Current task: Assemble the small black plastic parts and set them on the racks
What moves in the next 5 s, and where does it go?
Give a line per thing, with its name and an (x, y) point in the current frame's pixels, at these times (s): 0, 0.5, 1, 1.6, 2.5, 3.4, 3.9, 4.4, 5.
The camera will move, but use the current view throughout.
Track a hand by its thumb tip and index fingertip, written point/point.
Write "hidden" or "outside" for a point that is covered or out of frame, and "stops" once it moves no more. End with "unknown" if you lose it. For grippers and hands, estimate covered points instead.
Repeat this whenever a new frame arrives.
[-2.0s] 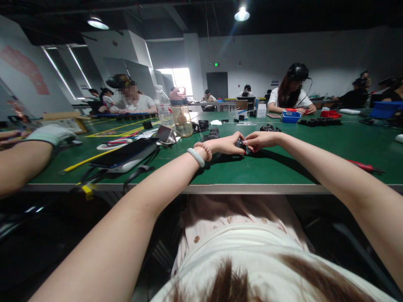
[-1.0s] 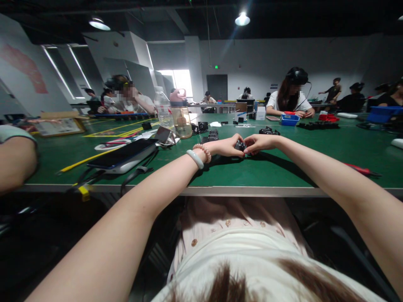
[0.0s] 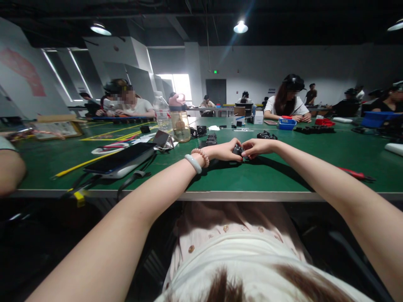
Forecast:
right hand: (244, 157)/(239, 156) (244, 156)/(239, 155) (243, 155)/(238, 154) (242, 155)/(238, 152) (243, 158)/(237, 150) (244, 158)/(234, 147) (243, 156)/(237, 151) (242, 154)/(238, 152) (242, 155)/(240, 153)

